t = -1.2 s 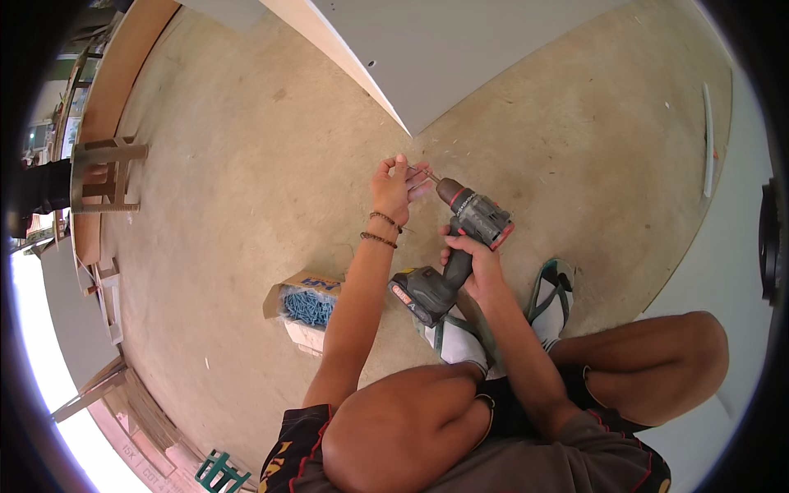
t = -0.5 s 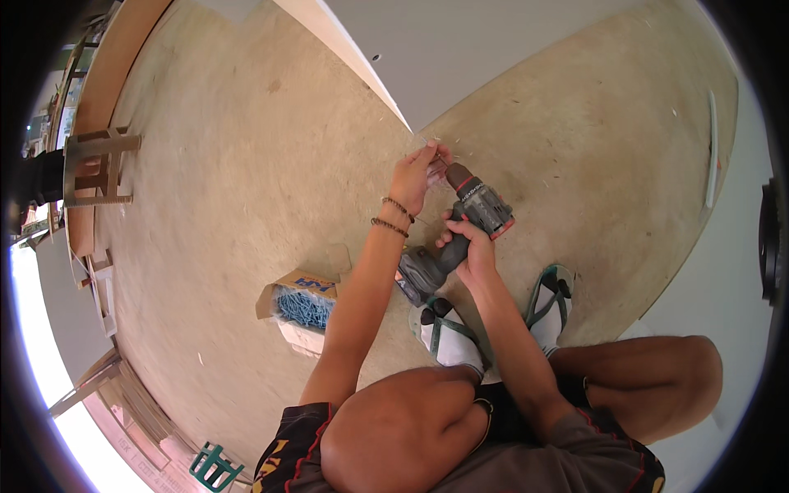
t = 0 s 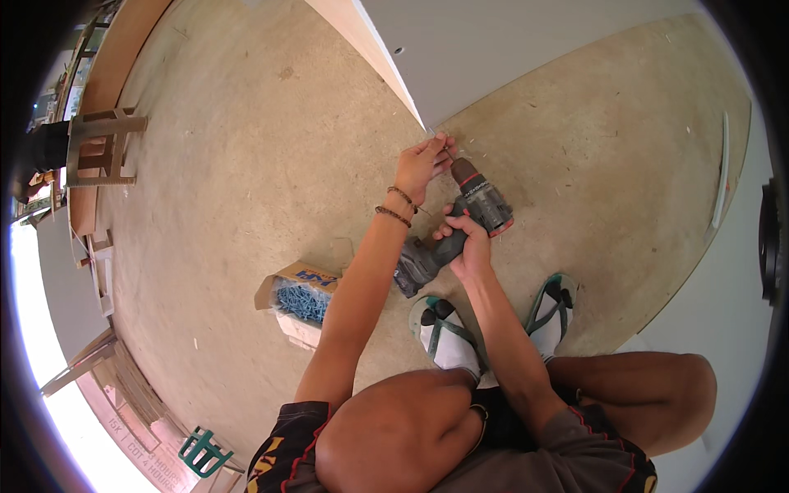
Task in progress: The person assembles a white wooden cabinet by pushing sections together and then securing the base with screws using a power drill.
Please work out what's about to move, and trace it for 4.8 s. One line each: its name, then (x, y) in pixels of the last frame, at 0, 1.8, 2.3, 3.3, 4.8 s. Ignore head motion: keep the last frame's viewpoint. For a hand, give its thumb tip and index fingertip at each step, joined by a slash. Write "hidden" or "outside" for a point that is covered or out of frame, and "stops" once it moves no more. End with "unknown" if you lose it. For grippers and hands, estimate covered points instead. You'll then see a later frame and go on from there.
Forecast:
cordless power drill: (473, 216) (467, 205) (473, 203) (535, 197) (730, 188)
cardboard box of blue screws: (300, 306) (300, 306) (300, 306) (320, 310) (675, 139)
right hand: (452, 219)/(451, 208) (446, 215)/(452, 193) (450, 207)/(458, 181) (514, 193)/(520, 181) (719, 180)/(728, 179)

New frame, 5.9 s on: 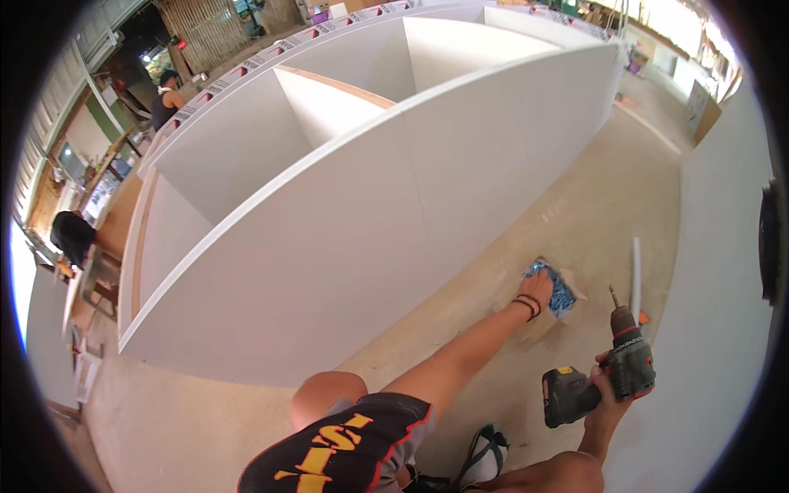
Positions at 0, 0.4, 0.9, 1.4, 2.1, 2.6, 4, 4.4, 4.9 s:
cordless power drill: (620, 367) (622, 366) (584, 328) (567, 320) (556, 324) (551, 294) (546, 248) (537, 252) (546, 260)
blue screw: hidden hidden hidden hidden (466, 241) (448, 189) (428, 155) (422, 152) (421, 158)
left hand: (543, 288)/(543, 286) (560, 289)/(558, 294) (559, 298)/(554, 299) (482, 254)/(488, 263) (470, 237)/(480, 236) (451, 193)/(478, 205) (425, 149)/(457, 156) (393, 132)/(377, 150) (409, 87)/(375, 115)
right hand: (596, 371)/(614, 355) (589, 366)/(615, 346) (557, 338)/(590, 312) (547, 333)/(565, 312) (524, 336)/(539, 298) (521, 303)/(536, 257) (515, 268)/(526, 207) (511, 274)/(520, 197) (510, 273)/(519, 208)

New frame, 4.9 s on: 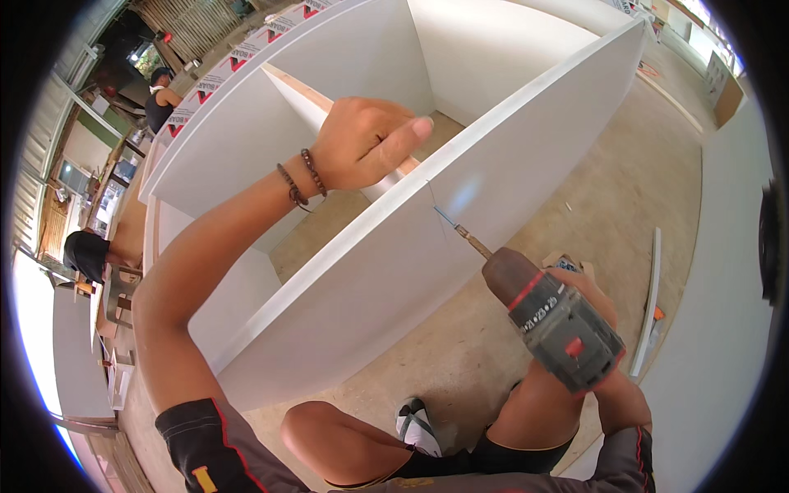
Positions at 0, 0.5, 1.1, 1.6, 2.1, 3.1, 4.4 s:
cordless power drill: (563, 329) (564, 329) (548, 315) (536, 309) (529, 298) (605, 376) (596, 362)
left hand: (427, 128)/(387, 154) (419, 126)/(390, 163) (415, 130)/(389, 148) (415, 129)/(389, 145) (449, 153)/(395, 171) (564, 298)/(564, 292) (566, 295)/(565, 293)
right hand: (528, 334)/(545, 275) (524, 323)/(543, 272) (515, 309)/(531, 261) (516, 304)/(526, 243) (516, 308)/(524, 250) (587, 378)/(601, 365) (577, 367)/(591, 354)

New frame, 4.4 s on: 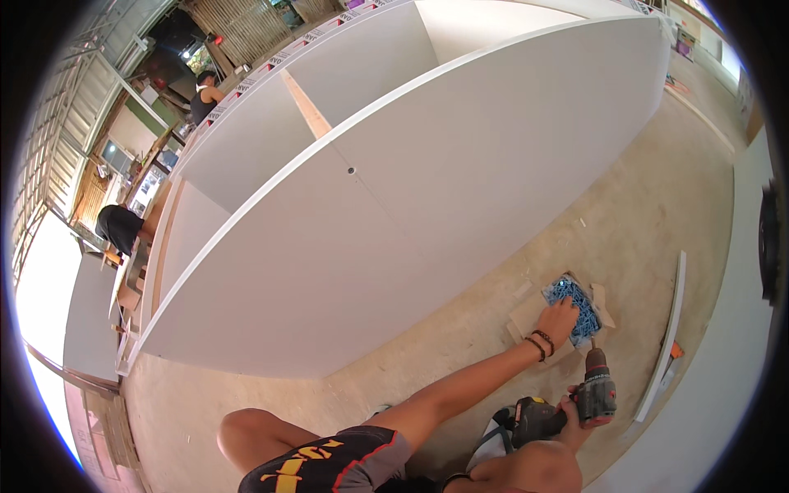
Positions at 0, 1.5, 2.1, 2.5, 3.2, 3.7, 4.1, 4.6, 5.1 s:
cordless power drill: (589, 397) (492, 379) (482, 349) (481, 346) (479, 343) (483, 346) (477, 346) (471, 337) (462, 329)
blue screw: hidden (436, 312) (422, 270) (424, 268) (420, 273) (424, 278) (422, 280) (420, 273) (414, 267)
left hand: (570, 318)/(569, 316) (449, 312)/(461, 318) (436, 276)/(444, 275) (433, 275)/(446, 280) (324, 221)/(308, 214) (368, 143)/(299, 148) (413, 147)/(328, 129) (372, 148)/(300, 150) (369, 151)/(333, 134)
right hand: (565, 400)/(586, 387) (474, 387)/(493, 350) (463, 354)/(482, 317) (463, 350)/(480, 316) (458, 347)/(474, 314) (460, 348)/(475, 315) (454, 347)/(470, 314) (455, 337)/(469, 305) (449, 336)/(465, 301)

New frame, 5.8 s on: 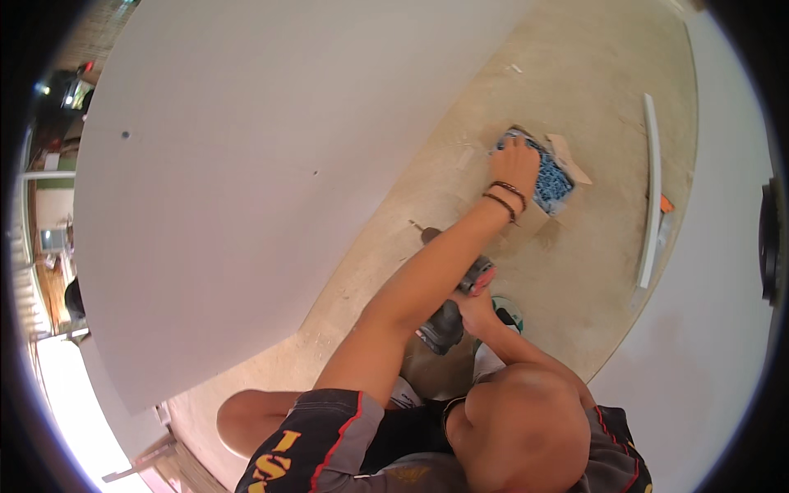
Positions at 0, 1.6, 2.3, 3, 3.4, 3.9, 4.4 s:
cordless power drill: (469, 279) (434, 252) stops
left hand: (528, 157)/(526, 157) (394, 201)/(403, 204) (394, 201)/(403, 203) (393, 196)/(401, 197) (378, 203)/(378, 206) (135, 89)/(105, 120) (143, 82)/(114, 120)
right hand: (440, 289)/(447, 273) (420, 261)/(416, 256) unknown

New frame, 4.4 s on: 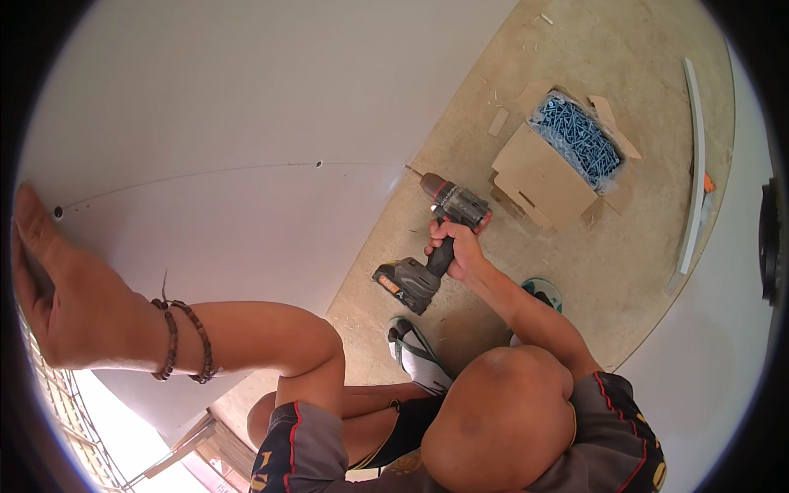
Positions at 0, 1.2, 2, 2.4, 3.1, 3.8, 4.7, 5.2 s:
cordless power drill: (455, 216) (434, 190) (507, 274) (595, 284) (614, 130) (631, 98) hidden hidden
cardboard box of blue screws: (565, 155) (565, 155) (565, 155) (565, 155) (556, 154) (599, 141) (742, 129) (742, 129)
left hand: (35, 175)/(37, 214) (567, 116)/(559, 109) (566, 116)/(560, 106) (553, 76)/(559, 85) (509, 129)/(484, 136) (570, 113)/(548, 131) outside unknown
right hand: (436, 231)/(437, 220) (436, 212)/(425, 208) (490, 290)/(486, 277) (566, 308)/(572, 289) (611, 146)/(628, 135) (646, 124)/(654, 103) unknown

